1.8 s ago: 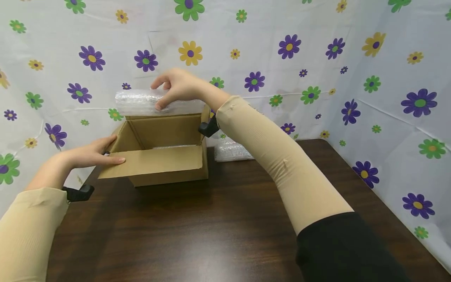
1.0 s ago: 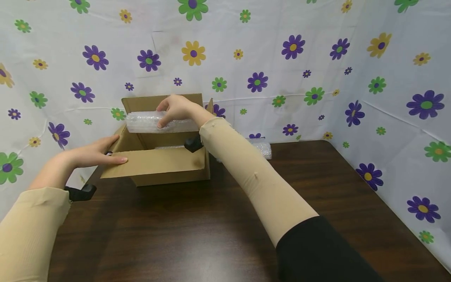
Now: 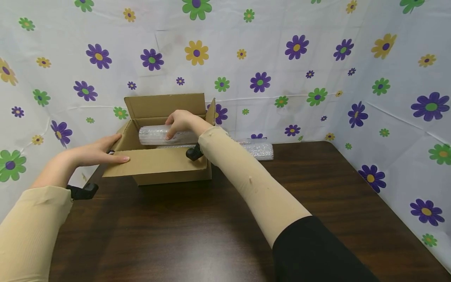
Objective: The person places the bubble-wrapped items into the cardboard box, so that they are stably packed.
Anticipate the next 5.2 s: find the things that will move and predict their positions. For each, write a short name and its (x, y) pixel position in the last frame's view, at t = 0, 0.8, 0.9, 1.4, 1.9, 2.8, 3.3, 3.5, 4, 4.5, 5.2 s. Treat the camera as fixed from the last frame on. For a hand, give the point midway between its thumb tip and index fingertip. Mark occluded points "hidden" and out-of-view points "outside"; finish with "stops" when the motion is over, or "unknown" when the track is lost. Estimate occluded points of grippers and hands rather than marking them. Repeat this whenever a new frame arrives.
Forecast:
right hand: (163, 131) (166, 126) (165, 125) (170, 103) (221, 98) (247, 151) (245, 156) stops

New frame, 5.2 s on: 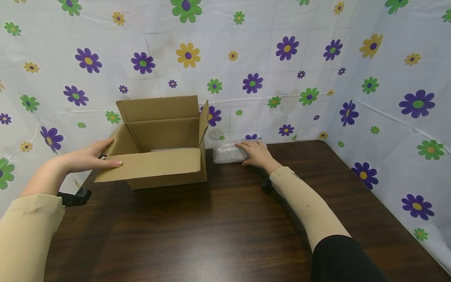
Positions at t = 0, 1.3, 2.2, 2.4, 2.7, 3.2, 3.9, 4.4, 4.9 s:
long bubble-wrapped bundle: (240, 154) (247, 155) (253, 154) (254, 152) (256, 148) (261, 136) (259, 114) (245, 100) (219, 98)
right hand: (238, 154) (245, 155) (251, 154) (251, 151) (252, 147) (258, 134) (255, 112) (239, 98) (213, 94)

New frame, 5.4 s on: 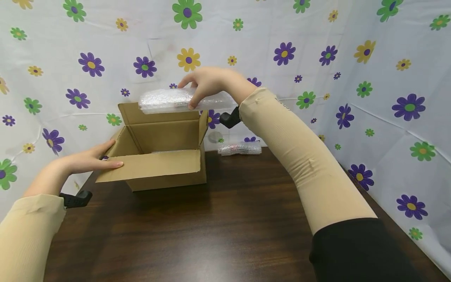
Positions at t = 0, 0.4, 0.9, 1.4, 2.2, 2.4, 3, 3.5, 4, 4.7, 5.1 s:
long bubble-wrapped bundle: (185, 100) (162, 107) (152, 122) (156, 130) (161, 131) (163, 133) (170, 147) stops
right hand: (181, 97) (159, 104) (148, 120) (152, 128) (159, 128) (160, 128) (163, 123) (169, 116) (216, 112) (242, 140) (241, 144)

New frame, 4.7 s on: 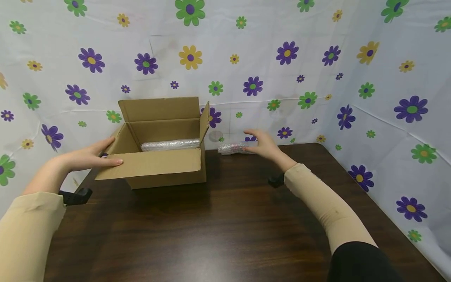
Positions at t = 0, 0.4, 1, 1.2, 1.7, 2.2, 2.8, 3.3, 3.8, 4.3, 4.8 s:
bubble-wrapped item with red markings: (239, 147) (239, 145) (239, 144) (238, 143) (238, 142) (239, 142) (239, 143) (237, 140) (240, 147) (243, 151) (249, 154)
right hand: (243, 140) (242, 144) (242, 143) (241, 144) (240, 146) (239, 147) (241, 147) (242, 143) (249, 149) stops

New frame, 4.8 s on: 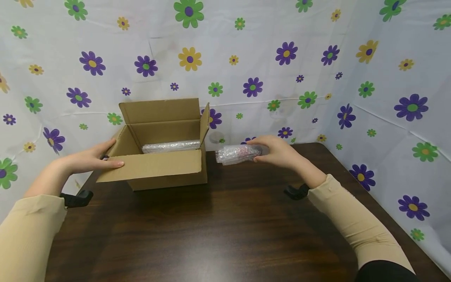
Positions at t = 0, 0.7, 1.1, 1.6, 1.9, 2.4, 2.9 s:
bubble-wrapped item with red markings: (244, 153) (239, 145) (228, 129) (205, 109) (184, 109) (159, 114) (157, 126)
right hand: (251, 152) (248, 142) (238, 125) (209, 106) (187, 106) (160, 112) (157, 124)

